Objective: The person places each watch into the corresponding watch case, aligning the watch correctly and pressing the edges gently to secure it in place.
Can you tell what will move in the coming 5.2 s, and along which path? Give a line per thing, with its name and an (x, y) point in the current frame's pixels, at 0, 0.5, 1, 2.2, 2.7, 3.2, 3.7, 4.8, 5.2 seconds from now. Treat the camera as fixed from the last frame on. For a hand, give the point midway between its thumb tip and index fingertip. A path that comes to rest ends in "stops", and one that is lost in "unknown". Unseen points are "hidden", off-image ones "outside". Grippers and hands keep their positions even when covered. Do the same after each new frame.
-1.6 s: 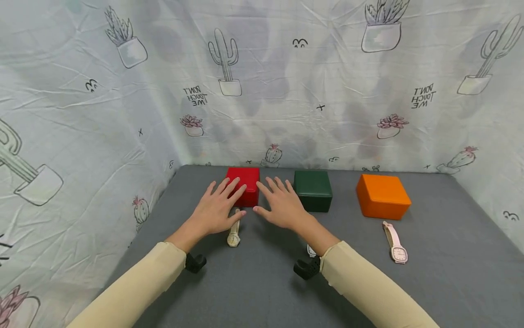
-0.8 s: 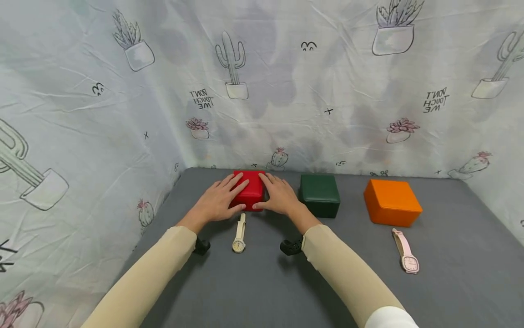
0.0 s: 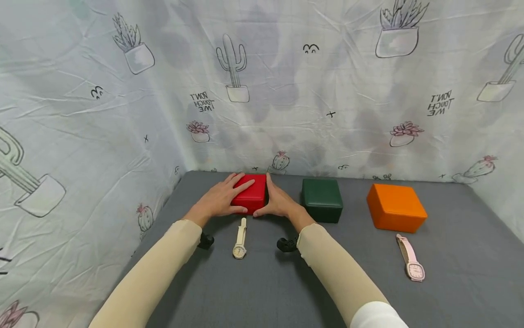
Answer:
left hand: (247, 197) (248, 197) (248, 195) (257, 180) (254, 175) (246, 191) (249, 201) (245, 198) (240, 206)

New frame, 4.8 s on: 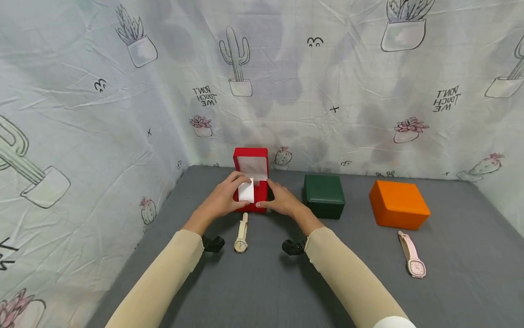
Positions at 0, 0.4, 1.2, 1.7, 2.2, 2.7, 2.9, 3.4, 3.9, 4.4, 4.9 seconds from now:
white watch cushion: (246, 191) (241, 196) (228, 207) (221, 211) (221, 212) (222, 212) (223, 212) (223, 212) (223, 214) (226, 214) (236, 206)
cream round-faced watch: (241, 241) (241, 241) (241, 241) (241, 241) (240, 240) (242, 240) (241, 242) (239, 243) (241, 238) (245, 230) (252, 220)
left hand: (247, 194) (242, 201) (228, 213) (222, 216) (222, 216) (222, 217) (223, 217) (223, 217) (223, 217) (226, 217) (235, 211)
right hand: (259, 191) (255, 196) (247, 220) (240, 234) (234, 235) (234, 235) (234, 239) (232, 241) (234, 235) (240, 226) (247, 216)

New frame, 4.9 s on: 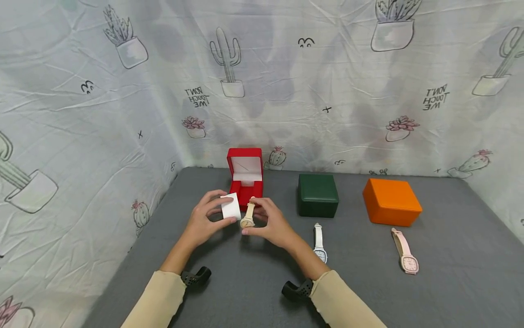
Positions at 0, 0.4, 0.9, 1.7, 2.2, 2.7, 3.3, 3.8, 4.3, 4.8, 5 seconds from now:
white watch cushion: (231, 207) (240, 199) (251, 194) (264, 192) stops
cream round-faced watch: (247, 220) (257, 206) (267, 198) (274, 194) stops
left hand: (230, 212) (240, 203) (251, 198) (263, 198) (262, 197) (263, 198) (260, 198) (262, 201) (262, 197) stops
right hand: (243, 216) (253, 205) (263, 195) (271, 190) stops

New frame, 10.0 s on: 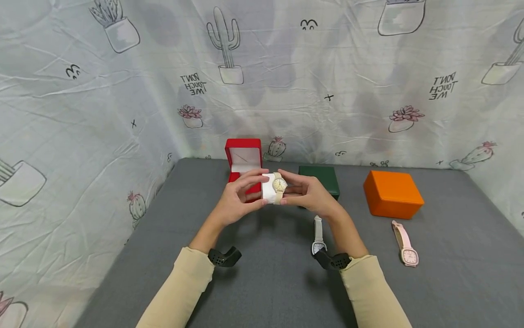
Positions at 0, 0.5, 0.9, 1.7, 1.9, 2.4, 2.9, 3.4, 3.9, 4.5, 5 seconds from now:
white watch cushion: (273, 188) (273, 188) (274, 188) (273, 191) (273, 191) (271, 192) (259, 190) (246, 185) stops
cream round-faced watch: (279, 186) (275, 187) (276, 186) (274, 189) (274, 188) (272, 190) (259, 189) (246, 184) (244, 183) stops
left hand: (264, 191) (265, 191) (264, 187) (266, 192) (267, 193) (268, 197) (256, 193) (244, 186) stops
right hand: (277, 186) (272, 186) (275, 186) (271, 188) (271, 188) (270, 189) (260, 186) (251, 183) stops

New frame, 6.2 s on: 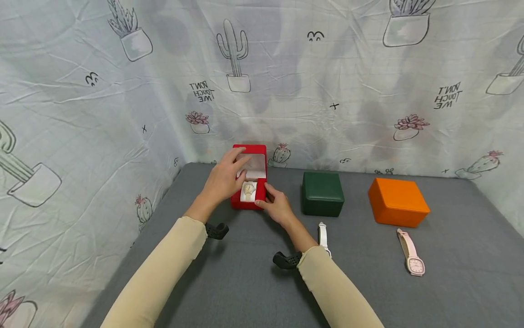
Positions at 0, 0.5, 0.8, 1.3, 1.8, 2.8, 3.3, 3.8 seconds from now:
left hand: (246, 164) (249, 161) (251, 159) (252, 160) (251, 162) (252, 187) (251, 193) (251, 194)

